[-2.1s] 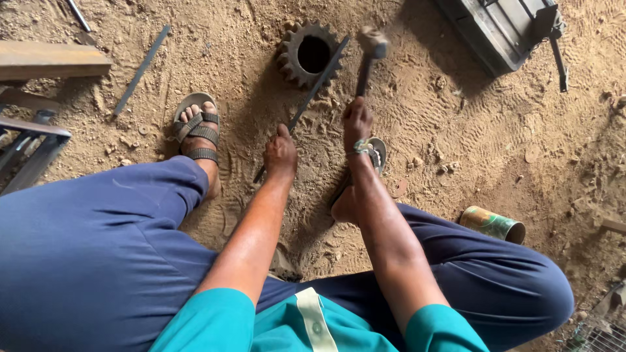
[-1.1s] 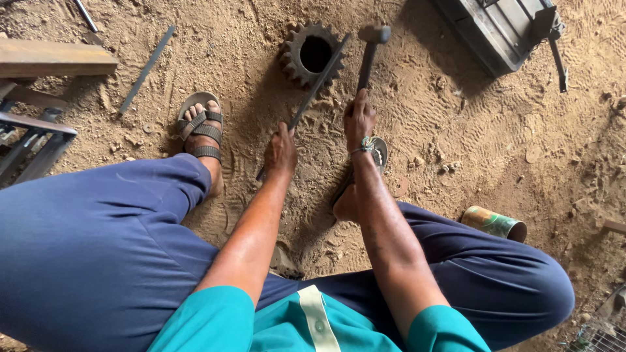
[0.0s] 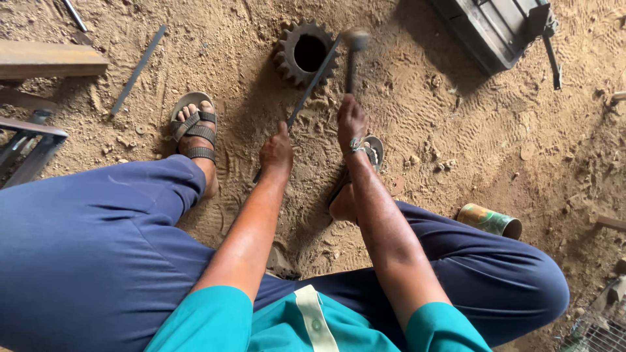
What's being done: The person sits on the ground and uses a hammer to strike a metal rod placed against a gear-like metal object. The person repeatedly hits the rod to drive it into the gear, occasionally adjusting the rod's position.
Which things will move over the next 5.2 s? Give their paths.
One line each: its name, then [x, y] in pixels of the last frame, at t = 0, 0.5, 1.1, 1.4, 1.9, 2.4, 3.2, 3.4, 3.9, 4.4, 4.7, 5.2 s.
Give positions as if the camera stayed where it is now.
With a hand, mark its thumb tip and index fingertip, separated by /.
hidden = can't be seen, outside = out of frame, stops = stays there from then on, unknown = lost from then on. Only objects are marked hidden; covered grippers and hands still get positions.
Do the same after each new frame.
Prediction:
dark-handled metal hammer: [351, 69] [340, 88] [333, 71] [328, 54] [337, 44] [311, 72] [324, 69] [342, 52] [353, 82] [378, 157] [423, 170] [390, 204]
long square metal rod: [299, 106] [301, 108] [282, 96] [283, 94] [281, 93] [279, 93] [280, 94] [290, 75] [311, 82] [339, 117] [335, 133] [313, 123]
left hand: [280, 130]/[281, 146] [283, 139]/[282, 129] [276, 131]/[270, 131] [272, 130]/[270, 132] [272, 128]/[274, 133] [272, 129]/[272, 133] [276, 126]/[274, 132] [286, 105]/[281, 110] [325, 92]/[317, 98] [353, 126]/[351, 122] [343, 147]/[346, 139] [321, 131]/[326, 129]
right hand: [349, 96]/[342, 114] [343, 110]/[335, 130] [338, 98]/[328, 118] [330, 85]/[323, 103] [340, 76]/[331, 97] [321, 96]/[318, 117] [327, 88]/[319, 104] [337, 71]/[334, 88] [337, 89]/[340, 99] [398, 159]/[385, 144] [448, 185]/[421, 177] [408, 211]/[395, 208]

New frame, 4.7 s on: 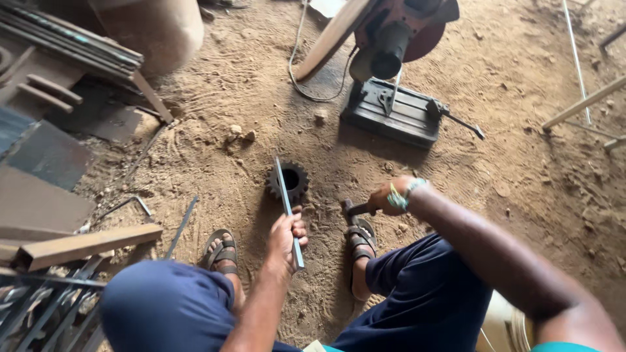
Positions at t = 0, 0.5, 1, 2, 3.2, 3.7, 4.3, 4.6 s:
dark-handled metal hammer: [364, 208] [370, 249] [346, 248] [354, 234] [358, 227] stops
long square metal rod: [289, 210] [287, 216] [284, 211] [289, 204] [283, 217] [280, 224] [273, 234] [270, 238]
heavy hollow metal gear: [288, 182] [288, 182] [288, 182] [288, 182] [277, 178] [277, 182] [277, 185] [275, 188]
left hand: [297, 216]/[300, 212] [293, 218]/[298, 217] [290, 217]/[293, 214] [295, 217]/[302, 215] [291, 234]/[287, 235] [290, 254]/[284, 257] [279, 263]/[275, 269] [278, 269]/[268, 272]
right hand: [384, 209]/[368, 215] [384, 247]/[376, 251] [374, 256]/[366, 256] [381, 247]/[374, 242] [387, 237]/[378, 236] stops

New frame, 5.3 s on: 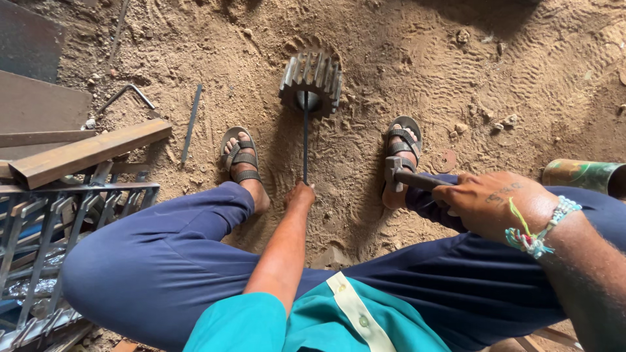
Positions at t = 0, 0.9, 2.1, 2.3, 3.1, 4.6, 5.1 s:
dark-handled metal hammer: [419, 181] [390, 133] [402, 179] [402, 180] [402, 171] [405, 178] [404, 182]
long square metal rod: [306, 145] [306, 140] [313, 126] [310, 125] [301, 145] [244, 116] [238, 107]
left hand: [312, 187]/[304, 192] [304, 192]/[301, 193] [316, 147]/[309, 155] [311, 159]/[305, 165] [294, 182]/[291, 182] [200, 127]/[200, 122] [202, 123]/[198, 118]
right hand: [461, 212]/[441, 197] [434, 153]/[409, 140] [444, 195]/[416, 183] [442, 195]/[413, 182] [449, 193]/[417, 177] [435, 200]/[413, 182] [443, 198]/[416, 186]

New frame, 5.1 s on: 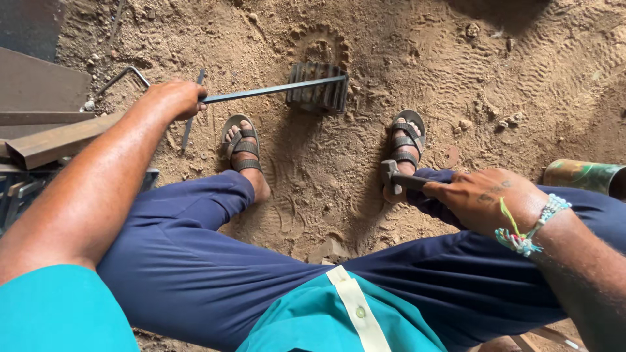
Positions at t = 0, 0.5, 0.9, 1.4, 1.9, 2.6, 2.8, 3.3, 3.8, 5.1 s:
dark-handled metal hammer: [413, 183] [410, 181] [410, 181] [404, 180] [401, 183] [404, 184] [402, 181] [402, 185] [405, 184] [396, 183]
long square metal rod: [245, 94] [250, 104] [250, 101] [252, 97] [248, 92] [305, 115] [301, 111] [299, 113] [300, 112] [302, 99]
left hand: [207, 109]/[203, 103] [201, 111]/[208, 112] [201, 105]/[207, 107] [197, 104]/[209, 99] [194, 111]/[200, 105] [305, 167]/[299, 159] [306, 168]/[296, 159] [300, 153]/[291, 156] [296, 151]/[291, 152] [299, 123]/[305, 131]
right hand: [453, 202]/[425, 188] [444, 203]/[420, 187] [443, 201]/[419, 186] [440, 201]/[412, 185] [440, 201]/[408, 185] [438, 199]/[410, 183] [434, 201]/[408, 181] [441, 203]/[408, 182] [437, 201]/[409, 182] [435, 205]/[407, 187]

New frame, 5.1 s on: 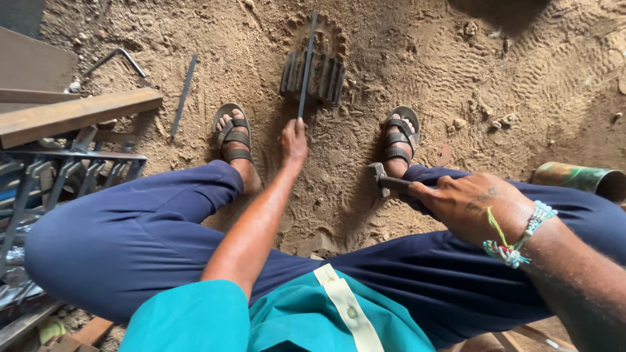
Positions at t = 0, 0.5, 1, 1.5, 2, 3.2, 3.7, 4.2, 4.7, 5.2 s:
dark-handled metal hammer: [399, 185] [397, 185] [397, 185] [402, 182] [408, 182] [412, 177] [413, 177] [416, 178] [422, 177] [426, 181]
long square metal rod: [303, 95] [306, 95] [307, 94] [322, 86] [319, 85] [299, 81] [292, 78] [323, 95] [320, 109] [306, 159]
left hand: [299, 120]/[305, 128] [303, 121]/[307, 131] [303, 117]/[308, 127] [314, 120]/[318, 127] [314, 119]/[316, 125] [296, 108]/[297, 119] [290, 106]/[295, 119] [318, 129]/[315, 145] [325, 116]/[332, 123] [310, 161]/[315, 169]
right hand: [438, 208]/[410, 188] [436, 208]/[408, 186] [435, 206]/[407, 186] [439, 205]/[416, 187] [441, 204]/[415, 185] [448, 202]/[418, 177] [453, 200]/[422, 176] [452, 201]/[422, 179] [459, 206]/[430, 181] [458, 204]/[430, 183]

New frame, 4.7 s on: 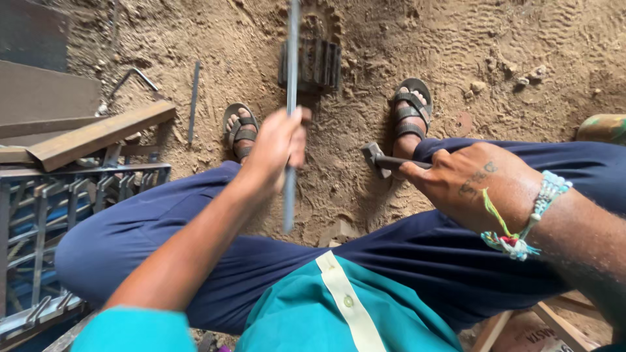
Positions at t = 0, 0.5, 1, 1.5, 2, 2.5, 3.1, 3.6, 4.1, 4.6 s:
dark-handled metal hammer: [396, 164] [400, 167] [397, 171] [396, 168] [399, 181] [397, 185] [350, 186] [363, 183] [370, 189] [376, 187]
long square metal rod: [291, 108] [298, 156] [305, 111] [294, 89] [290, 95] [298, 88] [302, 88] [305, 87] [305, 82] [304, 58]
heavy hollow metal gear: [310, 66] [310, 66] [309, 65] [307, 40] [306, 30] [301, 27] stops
left hand: [297, 113]/[306, 120] [302, 157]/[310, 164] [309, 115]/[313, 122] [300, 81]/[306, 84] [296, 100]/[295, 106] [308, 110]/[301, 109] [316, 108]/[299, 99] [318, 106]/[308, 101] [311, 111]/[304, 104] [314, 93]/[299, 74]
right hand: [437, 190]/[406, 167] [435, 188]/[404, 170] [426, 193]/[406, 178] [437, 196]/[408, 170] [435, 201]/[406, 183] [423, 201]/[402, 183] [387, 200]/[354, 181] [392, 199]/[368, 176] [395, 205]/[374, 183] [402, 203]/[379, 184]

